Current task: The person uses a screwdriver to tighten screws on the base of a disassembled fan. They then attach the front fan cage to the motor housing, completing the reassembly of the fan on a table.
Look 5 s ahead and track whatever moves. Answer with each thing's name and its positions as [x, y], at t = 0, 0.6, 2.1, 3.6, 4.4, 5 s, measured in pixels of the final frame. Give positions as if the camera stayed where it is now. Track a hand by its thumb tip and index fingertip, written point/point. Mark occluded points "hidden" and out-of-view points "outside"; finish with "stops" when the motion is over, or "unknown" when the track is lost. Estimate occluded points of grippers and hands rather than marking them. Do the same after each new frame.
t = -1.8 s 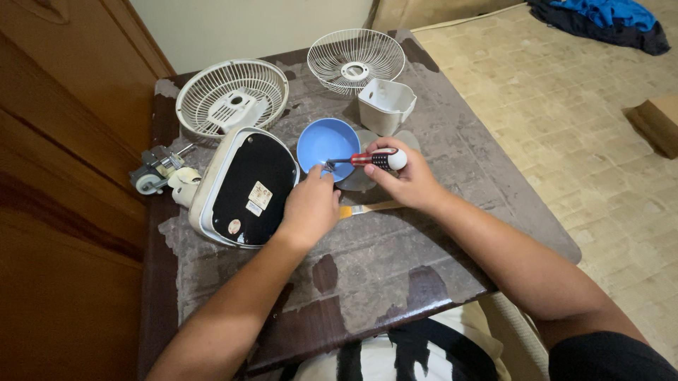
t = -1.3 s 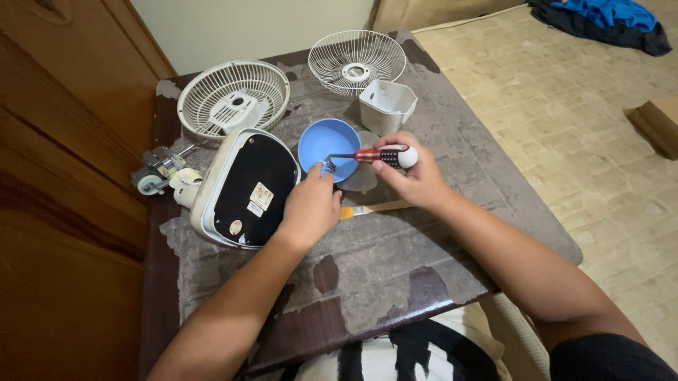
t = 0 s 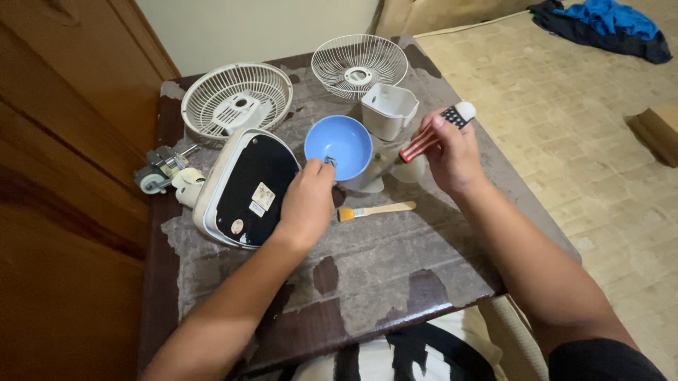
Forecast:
flag-pattern screwdriver: [422, 142] [389, 204] [415, 205] [415, 205] [376, 214] [376, 219]
blue plastic bowl: [338, 147] [322, 190] [314, 181] [324, 151] [321, 144] [317, 145]
left hand: [328, 184]/[331, 177] [310, 224]/[313, 220] [308, 227]/[313, 223] [334, 242]/[323, 222] [321, 224]/[322, 220] [320, 200]/[327, 203]
right hand: [439, 121]/[431, 126] [413, 195]/[394, 192] [339, 207]/[330, 204] [338, 143]/[342, 137] [340, 146]/[345, 144] [336, 187]/[331, 185]

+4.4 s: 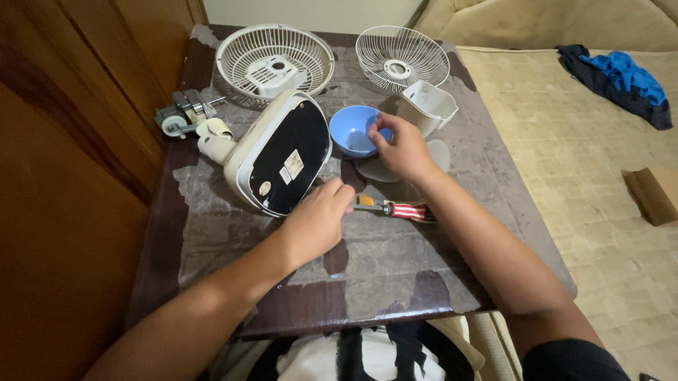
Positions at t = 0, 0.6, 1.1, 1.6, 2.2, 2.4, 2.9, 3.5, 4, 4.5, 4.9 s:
flag-pattern screwdriver: [398, 210] [397, 215] [396, 227] [395, 226] [395, 228] [391, 229] [384, 226] [377, 188] [365, 190] [343, 197] [342, 199]
small metal screw: hidden hidden [345, 183] [343, 182] [340, 178] [339, 176] [337, 173] [295, 160] [274, 165] [254, 175] [253, 176]
left hand: [345, 209]/[347, 205] [350, 184]/[354, 189] [354, 189]/[359, 186] [353, 186]/[355, 186] [350, 183]/[356, 180] [348, 182]/[355, 178] [343, 177]/[349, 181] [304, 162]/[316, 163] [290, 173]/[315, 168] [297, 184]/[324, 181] [295, 185]/[320, 183]
right hand: [372, 136]/[377, 135] [370, 175]/[365, 172] [356, 179]/[350, 176] [365, 183]/[346, 177] [357, 187]/[346, 178] [359, 183]/[344, 178] [371, 188]/[360, 171] [390, 221]/[389, 197] [380, 215]/[384, 192] [361, 225]/[364, 193] [358, 228]/[360, 197]

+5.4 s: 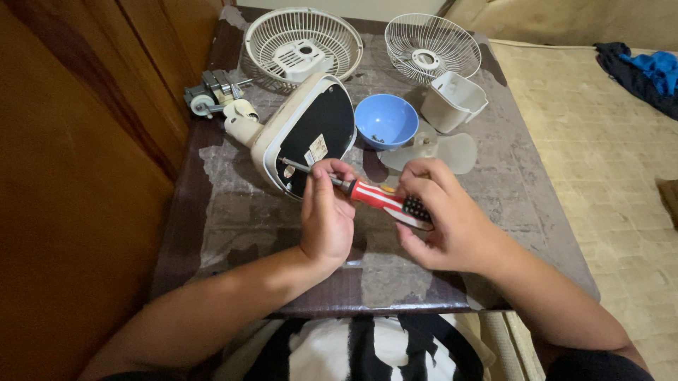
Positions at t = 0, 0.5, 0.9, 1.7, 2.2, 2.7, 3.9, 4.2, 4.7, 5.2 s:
flag-pattern screwdriver: [364, 193] [350, 196] [355, 185] [459, 150] [408, 225] [405, 229] [377, 229] [353, 221] [345, 215] [340, 214]
small metal screw: [281, 160] hidden hidden hidden hidden hidden hidden [276, 171] [267, 169] [266, 170]
left hand: [316, 171]/[341, 171] [354, 193]/[355, 168] [356, 185]/[374, 171] [335, 231]/[319, 215] [317, 249]/[312, 245] [323, 243]/[319, 237] [293, 188]/[300, 184] [277, 181]/[285, 175] [269, 179]/[280, 172] [266, 178]/[278, 171]
right hand: [399, 227]/[398, 184] [375, 237]/[384, 200] [388, 205]/[391, 181] [496, 156]/[490, 151] [442, 222]/[437, 213] [437, 225]/[432, 217] [399, 256]/[400, 232] [371, 254]/[375, 228] [364, 249]/[367, 221] [358, 252]/[361, 220]

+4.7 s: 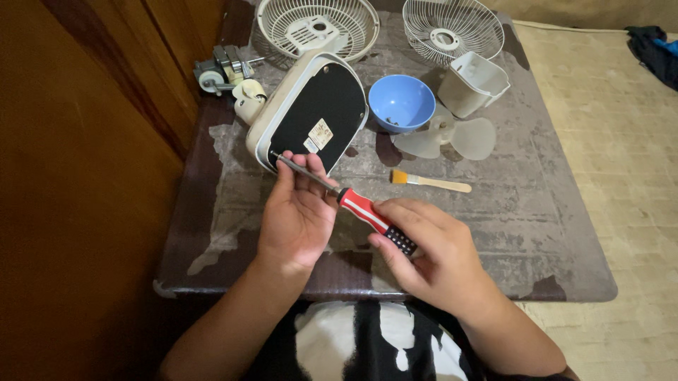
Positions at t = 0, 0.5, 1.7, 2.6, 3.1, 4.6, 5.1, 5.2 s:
flag-pattern screwdriver: [355, 204] [350, 203] [348, 203] [414, 163] [418, 146] [407, 149] stops
white fan base with motor: [307, 112] [307, 112] [309, 124] [353, 114] [345, 113] stops
left hand: [277, 164]/[289, 157] [274, 163]/[287, 156] [268, 169]/[251, 118] [329, 131]/[327, 82] [323, 131]/[319, 85] stops
right hand: [374, 240]/[378, 211] [367, 243]/[372, 210] [372, 243]/[390, 206] [433, 196]/[445, 156] [462, 176]/[486, 148] [451, 176]/[472, 143] [449, 179]/[459, 147] [456, 187]/[472, 157]

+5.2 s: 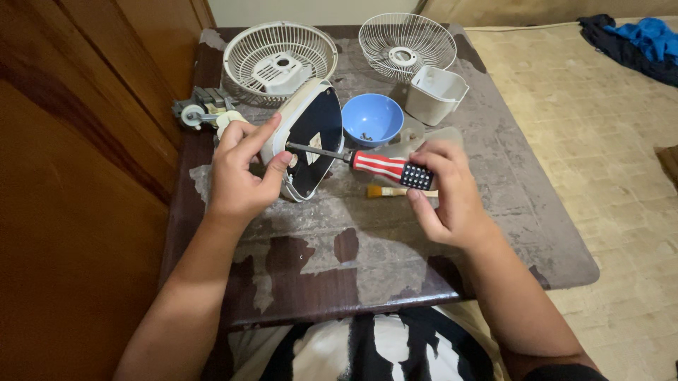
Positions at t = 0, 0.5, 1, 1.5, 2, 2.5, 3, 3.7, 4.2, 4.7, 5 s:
right hand: [420, 193]/[425, 164] [414, 193]/[419, 168] [412, 178]/[418, 145] [413, 174]/[414, 147] [415, 192]/[418, 155] [416, 194]/[426, 160] [410, 182]/[419, 155] [404, 185]/[410, 156] [415, 189]/[422, 153] [403, 183]/[410, 161] [416, 188]/[421, 158]

